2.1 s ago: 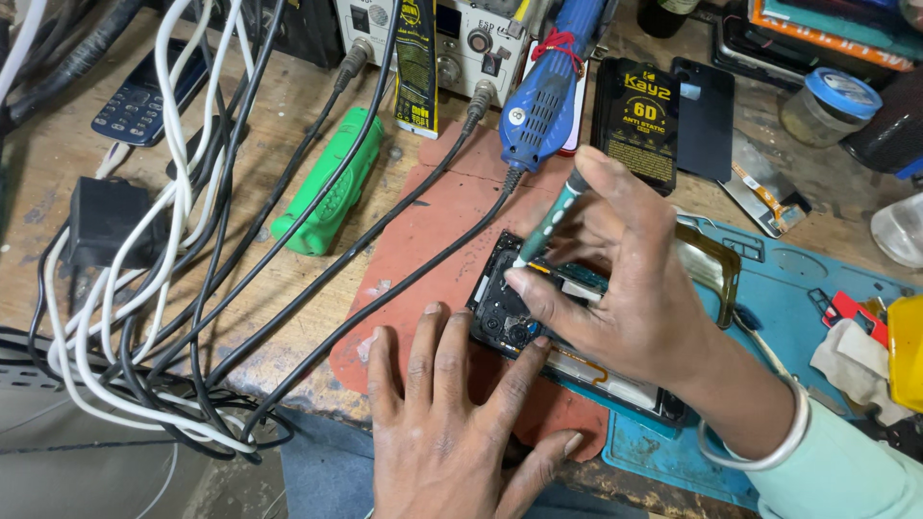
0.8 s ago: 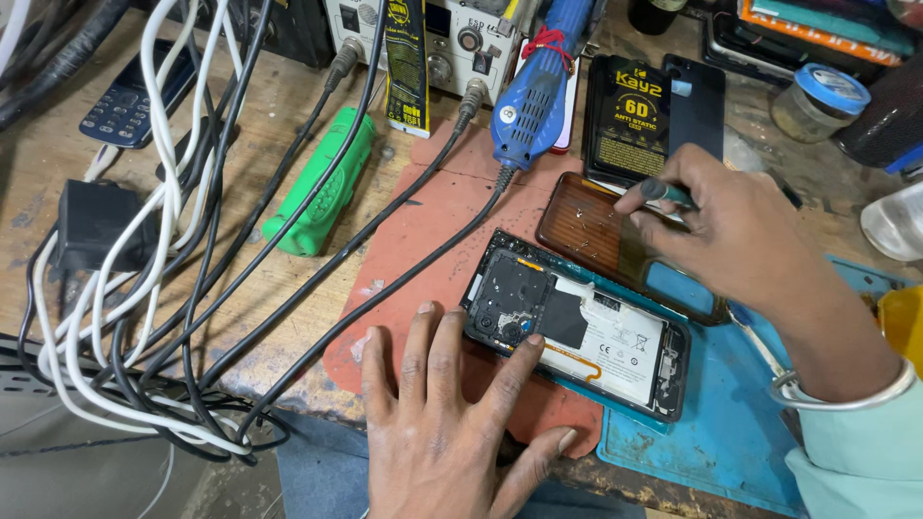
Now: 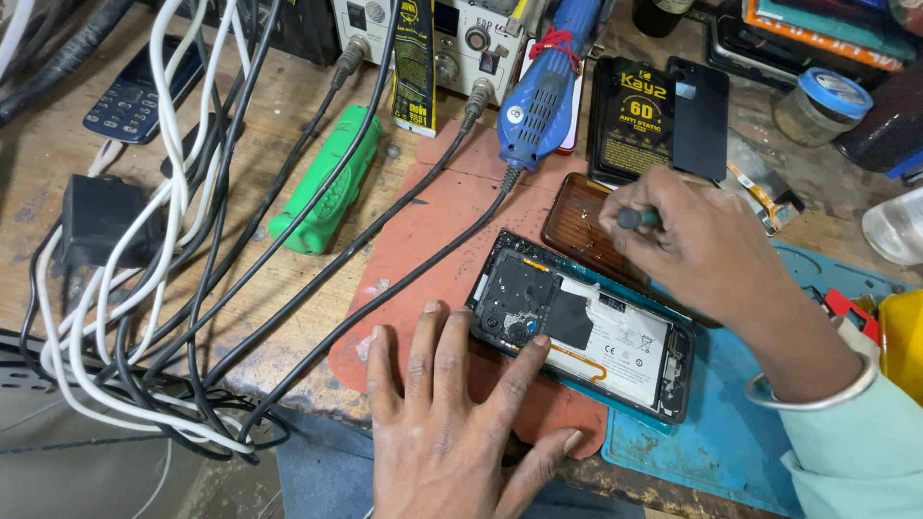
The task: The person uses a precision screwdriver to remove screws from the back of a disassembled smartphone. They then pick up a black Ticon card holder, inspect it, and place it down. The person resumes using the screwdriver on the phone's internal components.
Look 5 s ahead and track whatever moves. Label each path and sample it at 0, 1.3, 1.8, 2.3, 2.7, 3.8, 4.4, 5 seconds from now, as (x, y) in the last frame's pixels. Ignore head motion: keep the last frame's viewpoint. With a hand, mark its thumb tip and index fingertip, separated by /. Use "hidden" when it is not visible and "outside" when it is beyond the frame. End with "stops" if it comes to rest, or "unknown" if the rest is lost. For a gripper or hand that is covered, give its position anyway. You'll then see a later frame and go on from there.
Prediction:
green precision screwdriver: (639, 219) (650, 240) (630, 199) (624, 206) (625, 205) (616, 225) (569, 188) (625, 165)
right hand: (612, 235)/(640, 217) (622, 232)/(619, 196) (616, 228)/(635, 181) (607, 236)/(626, 194) (606, 236)/(624, 190) (573, 250)/(646, 184) (606, 202)/(594, 174) (616, 207)/(653, 145)

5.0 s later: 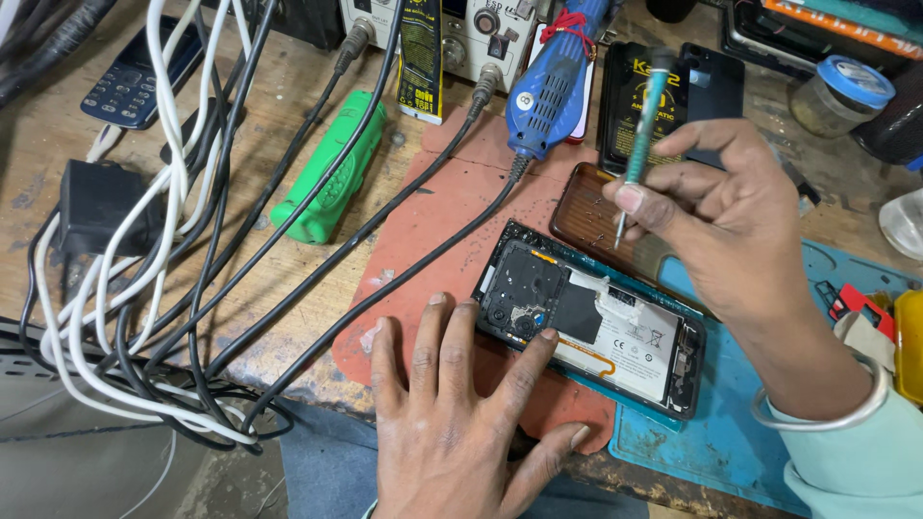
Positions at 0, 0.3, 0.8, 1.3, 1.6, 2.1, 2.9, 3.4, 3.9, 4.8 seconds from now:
green precision screwdriver: (637, 154) (626, 190) (621, 206) (613, 208) (624, 209) (620, 211) (721, 153) (626, 211) (630, 209) (676, 188)
left hand: (576, 435)/(543, 333) (576, 436)/(543, 333) (577, 437)/(543, 332) (577, 435)/(543, 332) (576, 435)/(540, 332) (577, 434)/(541, 333) (579, 434)/(542, 331) (577, 437)/(542, 333) (577, 436)/(514, 325) (580, 431)/(501, 343)
right hand: (627, 198)/(667, 133) (595, 238)/(700, 89) (582, 244)/(673, 113) (587, 252)/(656, 132) (590, 249)/(669, 130) (581, 246)/(658, 125) (698, 182)/(705, 147) (619, 222)/(644, 201) (621, 223)/(648, 200) (637, 210)/(675, 191)

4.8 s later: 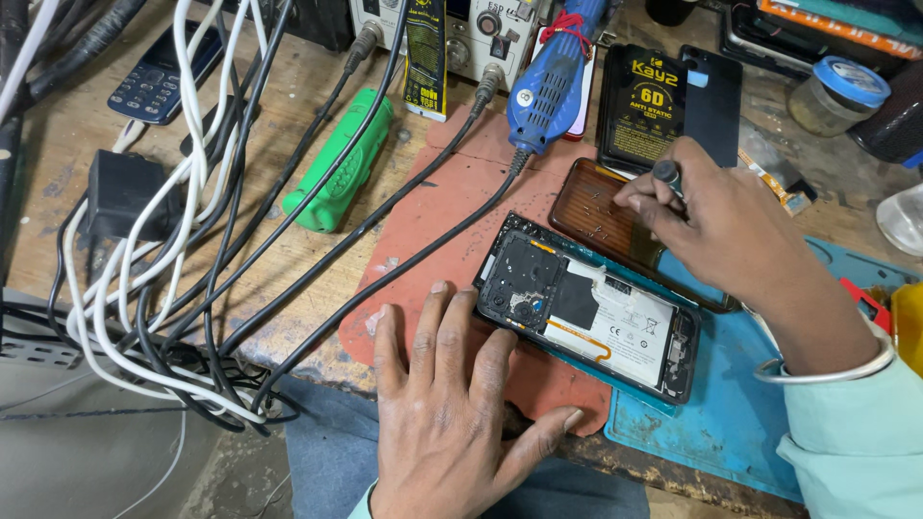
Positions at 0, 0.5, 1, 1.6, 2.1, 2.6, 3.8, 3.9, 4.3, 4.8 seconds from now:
green precision screwdriver: (672, 183) (609, 203) (631, 310) (597, 365) (703, 268) (697, 246) (687, 232) (684, 239) (633, 257) (603, 275)
left hand: (576, 416)/(500, 331) (575, 415)/(502, 336) (572, 420)/(503, 328) (577, 418)/(504, 331) (576, 421)/(547, 338) (575, 423)/(542, 330) (575, 423)/(539, 332) (576, 424)/(537, 330) (576, 425)/(513, 330) (576, 425)/(502, 340)
right hand: (635, 205)/(671, 186) (613, 220)/(635, 197) (585, 319)/(624, 295) (572, 355)/(584, 336) (657, 273)/(686, 233) (649, 268)/(700, 157) (644, 265)/(789, 150) (644, 269)/(787, 153) (610, 301)/(697, 181) (584, 320)/(642, 204)

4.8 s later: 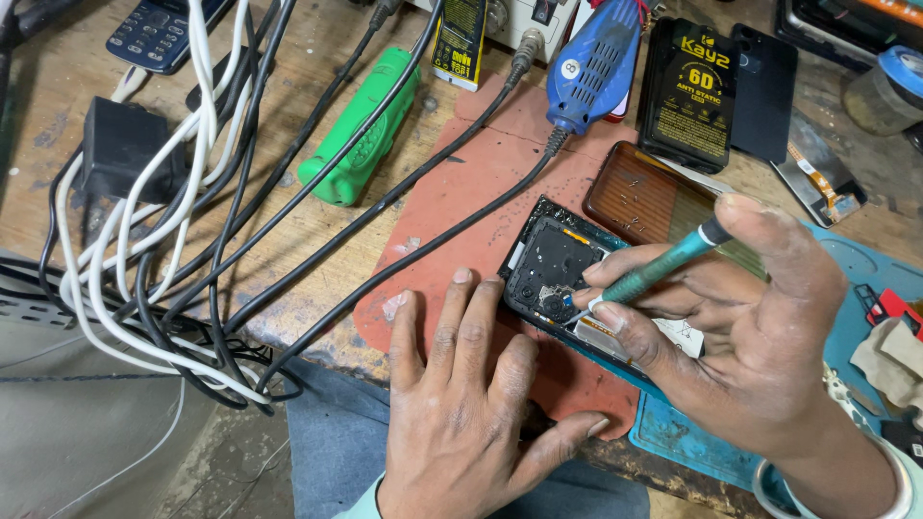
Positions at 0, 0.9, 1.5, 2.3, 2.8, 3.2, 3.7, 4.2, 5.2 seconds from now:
green precision screwdriver: (649, 274) (638, 279) (640, 274) (640, 278) (649, 292) (644, 286) (749, 196) (681, 192) (560, 311)
left hand: (598, 428)/(523, 333) (597, 427)/(568, 340) stops
right hand: (618, 320)/(709, 200) (602, 319)/(695, 195) (608, 318)/(709, 203) (602, 320)/(695, 203) (602, 329)/(689, 209) (617, 316)/(701, 190) (676, 234)/(730, 214) (657, 224)/(697, 211) (546, 286)/(544, 261)

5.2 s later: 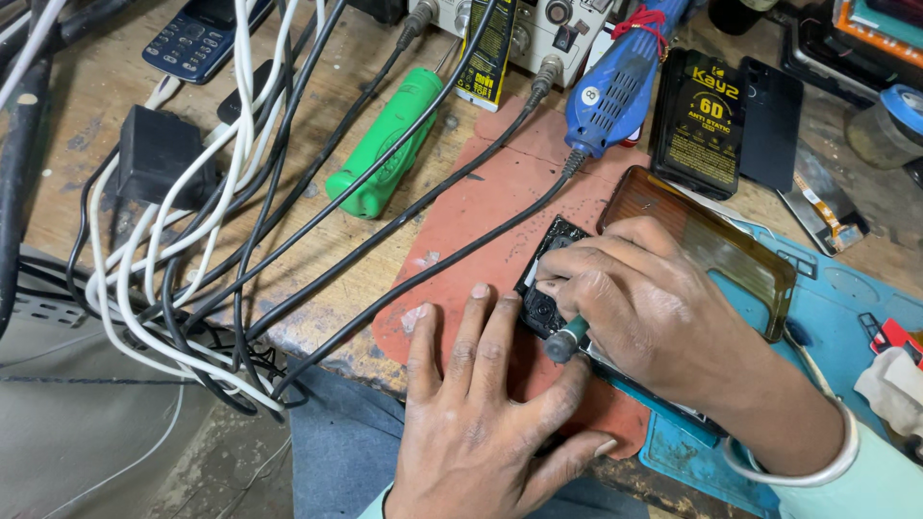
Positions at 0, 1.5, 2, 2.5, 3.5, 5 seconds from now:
green precision screwdriver: (574, 332) (633, 212) (611, 240) (614, 228) (605, 224) (606, 225)
right hand: (559, 306)/(561, 282) (604, 245)/(720, 131) (581, 267)/(694, 178) (584, 261)/(683, 166) (578, 268)/(678, 147) (570, 264)/(683, 145)

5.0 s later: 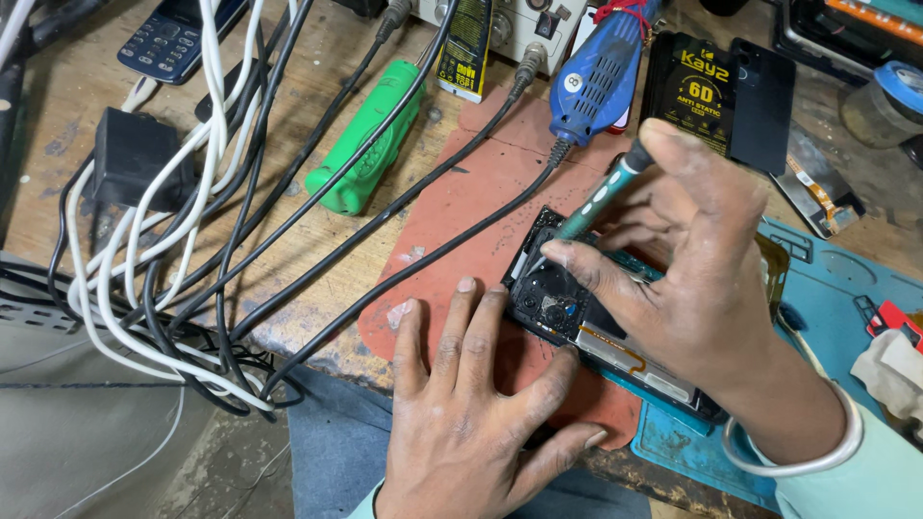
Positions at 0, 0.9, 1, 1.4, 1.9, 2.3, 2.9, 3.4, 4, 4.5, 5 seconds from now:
green precision screwdriver: (588, 212) (594, 217) (569, 210) (573, 204) (566, 216) (567, 208) (919, 116) (688, 194) (695, 211) (583, 301) (646, 263)
right hand: (556, 253)/(661, 126) (567, 254)/(670, 143) (562, 265)/(639, 141) (558, 254)/(643, 139) (542, 268)/(620, 151) (545, 263)/(629, 135) (789, 176)/(829, 158) (649, 231)/(699, 213) (641, 228)/(671, 214) (545, 302)/(570, 285) (609, 278)/(618, 258)

